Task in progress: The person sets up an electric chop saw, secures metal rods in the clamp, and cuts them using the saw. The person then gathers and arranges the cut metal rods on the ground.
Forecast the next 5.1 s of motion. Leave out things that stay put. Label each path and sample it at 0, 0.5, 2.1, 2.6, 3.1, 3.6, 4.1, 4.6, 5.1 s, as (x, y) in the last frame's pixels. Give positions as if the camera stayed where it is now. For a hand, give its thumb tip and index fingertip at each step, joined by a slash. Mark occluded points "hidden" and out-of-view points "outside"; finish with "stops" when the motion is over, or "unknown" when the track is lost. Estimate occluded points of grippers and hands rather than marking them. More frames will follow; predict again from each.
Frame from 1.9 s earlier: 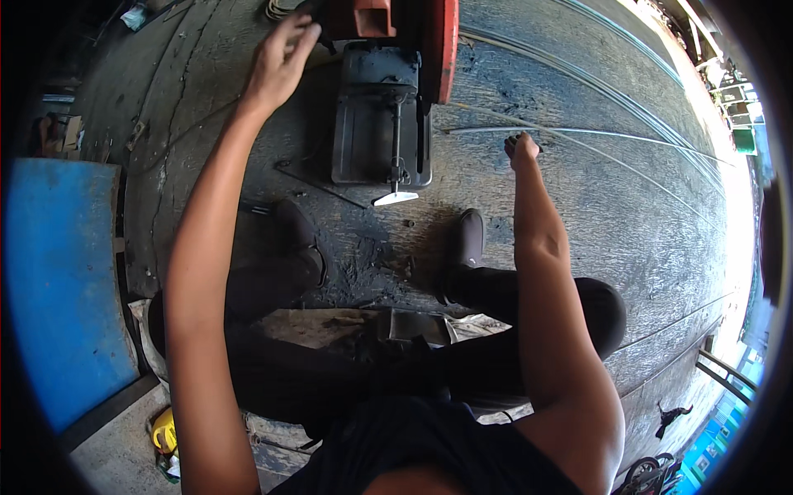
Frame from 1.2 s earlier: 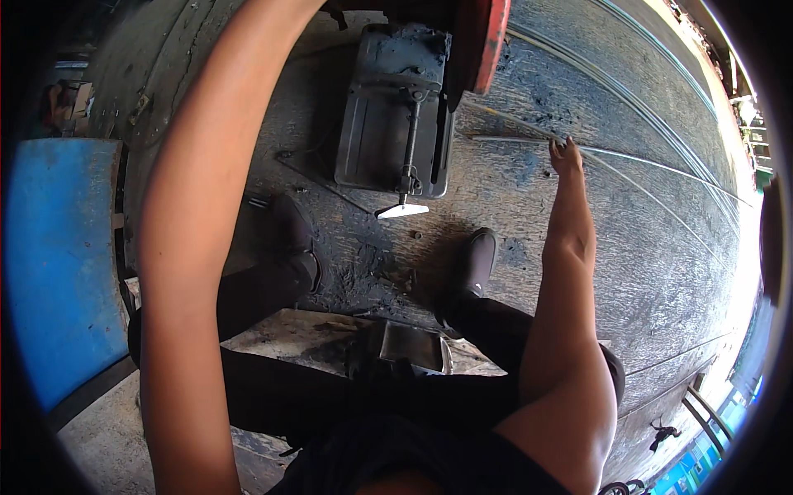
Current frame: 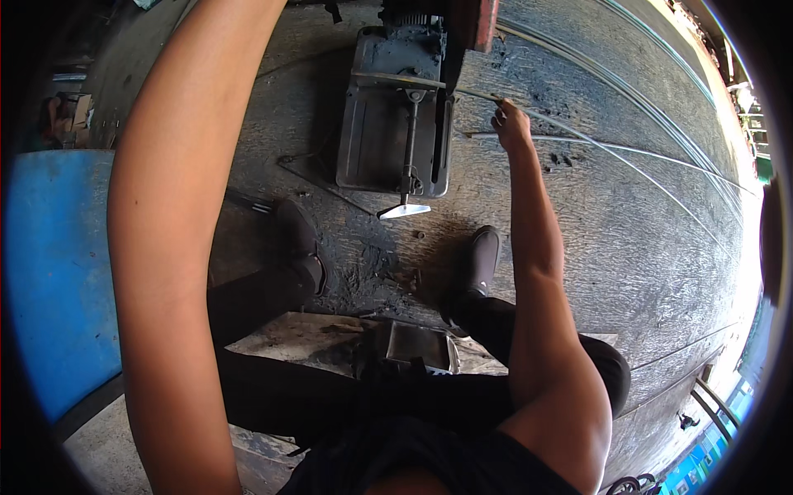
short metal rod: (327, 189) (327, 189) (327, 189) (327, 189) (323, 187) (320, 184) (299, 109) (361, 84) (380, 86)
right hand: (504, 100)/(501, 100) (491, 108)/(488, 110) (488, 123)/(483, 125) (459, 183)/(462, 177) (327, 205)/(331, 203) (320, 184)/(322, 181) (292, 120)/(293, 116) (352, 91)/(348, 86) (359, 86)/(360, 81)

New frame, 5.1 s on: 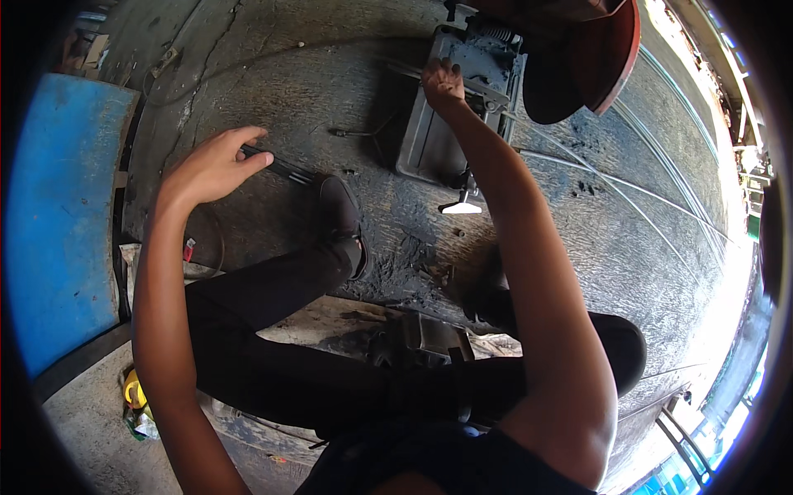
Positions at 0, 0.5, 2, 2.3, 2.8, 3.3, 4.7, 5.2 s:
long metal rod: (564, 147) (564, 147) (560, 146) (563, 146) (570, 150) (574, 153) stops
left hand: (268, 157)/(259, 132) (270, 160)/(263, 136) (281, 162)/(271, 136) (282, 162)/(273, 136) stops
right hand: (430, 79)/(430, 75) (429, 79)/(428, 72) (411, 83)/(411, 77) (423, 78)/(423, 75) (430, 77)/(429, 71) (427, 79)/(431, 72) (436, 77)/(434, 71) (436, 79)/(432, 73)

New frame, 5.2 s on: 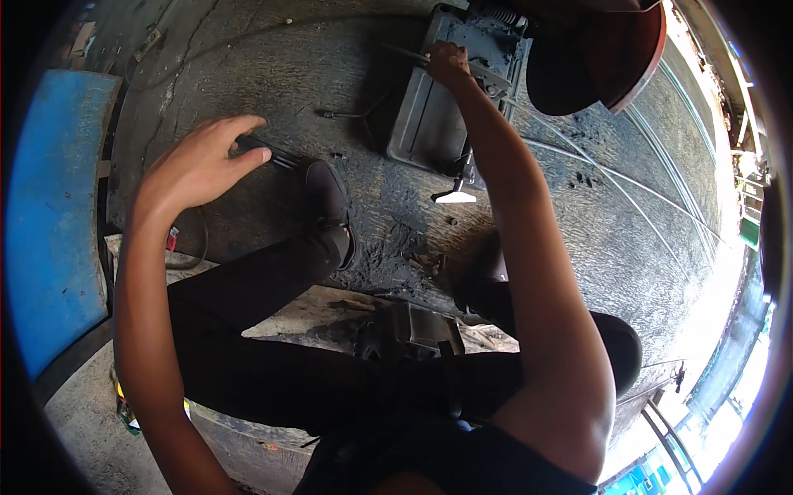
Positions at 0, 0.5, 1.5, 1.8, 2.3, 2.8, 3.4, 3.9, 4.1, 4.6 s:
chop saw with red blade guard: (597, 52) (597, 52) (597, 52) (597, 52) (597, 52) (590, 75) (573, 113) (566, 126) (561, 130) (550, 135)
long metal rod: (576, 147) (576, 148) (576, 147) (579, 150) (622, 317) stops
left hand: (264, 153)/(257, 121) (264, 152)/(255, 121) (264, 154)/(256, 121) (267, 152)/(261, 118) (332, 96)/(324, 55) unknown
right hand: (432, 60)/(428, 53) (434, 60)/(425, 53) (432, 59)/(426, 53) (429, 63)/(428, 49) (430, 135)/(425, 113) (627, 0)/outside (633, 61)/(640, 28) (618, 89)/(636, 53) (607, 103)/(631, 66) (588, 117)/(622, 85)

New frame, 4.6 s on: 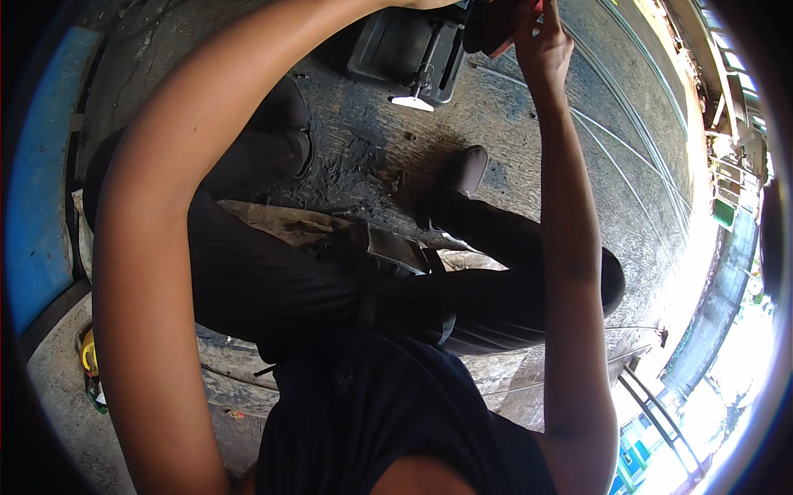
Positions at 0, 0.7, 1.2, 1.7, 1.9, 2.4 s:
right hand: (529, 8)/outside (520, 17)/outside stops

